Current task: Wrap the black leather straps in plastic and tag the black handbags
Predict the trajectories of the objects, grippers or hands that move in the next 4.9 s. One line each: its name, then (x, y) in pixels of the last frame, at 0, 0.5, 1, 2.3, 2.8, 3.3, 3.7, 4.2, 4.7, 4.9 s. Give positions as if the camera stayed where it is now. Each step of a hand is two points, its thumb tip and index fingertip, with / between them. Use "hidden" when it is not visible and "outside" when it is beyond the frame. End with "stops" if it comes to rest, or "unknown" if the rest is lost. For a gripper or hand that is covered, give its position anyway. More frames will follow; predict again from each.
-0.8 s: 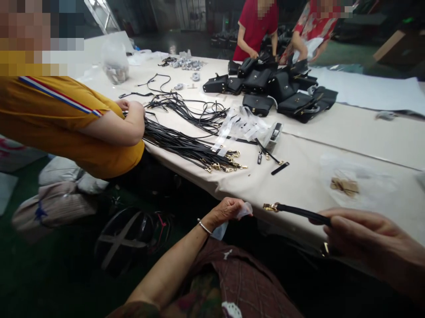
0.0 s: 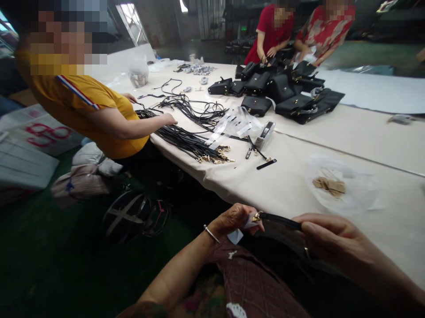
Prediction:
black leather strap with gold clasps: (286, 223) (271, 214) (274, 210) (282, 223) (292, 241) (306, 253) (312, 246) (315, 250) (319, 244) hidden
small clear plastic sleeve: (244, 226) (261, 212) (261, 205) (268, 212) (262, 234) (256, 246) (299, 237) (265, 214) (294, 243) (306, 246)
left hand: (246, 206)/(261, 231) (268, 206)/(262, 215) (264, 199)/(257, 207) (270, 215)/(268, 215) (290, 244)/(289, 244) (295, 247)/(291, 247) (312, 249)/(309, 245) (313, 257)/(312, 241) (316, 243)/(311, 235) (315, 243)/(308, 244)
right hand: (297, 225)/(289, 234) (274, 213)/(274, 221) (281, 214)/(278, 213) (291, 222)/(281, 230) (306, 249)/(296, 250) (321, 259)/(324, 274) (322, 251)/(323, 262) (322, 260)/(322, 266) (325, 250)/(323, 256) (315, 246)/(320, 254)

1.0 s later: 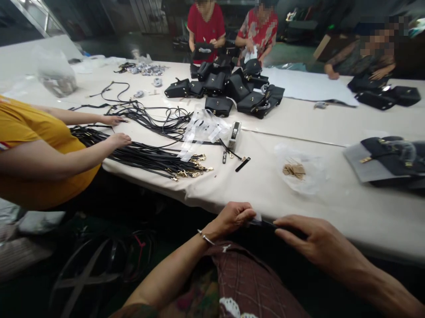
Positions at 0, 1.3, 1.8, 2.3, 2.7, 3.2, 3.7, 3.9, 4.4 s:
black leather strap with gold clasps: (269, 224) (278, 234) (290, 248) (305, 258) (307, 247) (309, 248) (312, 243) hidden hidden
small clear plastic sleeve: (255, 220) (262, 225) (264, 254) (262, 270) (295, 241) (260, 228) (294, 251) (303, 250) (287, 239)
left hand: (257, 213)/(251, 223) (265, 229)/(263, 227) (291, 256)/(288, 251) (295, 256)/(290, 254) (309, 252)/(303, 244) (310, 258)/(304, 239) (312, 247)/(303, 235) (310, 245)/(304, 246) (309, 235)/(304, 239)
right hand: (279, 230)/(274, 228) (287, 234)/(279, 239) (304, 252)/(296, 256) (321, 264)/(324, 273) (316, 249)/(317, 257) (318, 259)/(318, 261) (318, 248)/(317, 252) (310, 247)/(314, 252) (316, 245)/(322, 254)

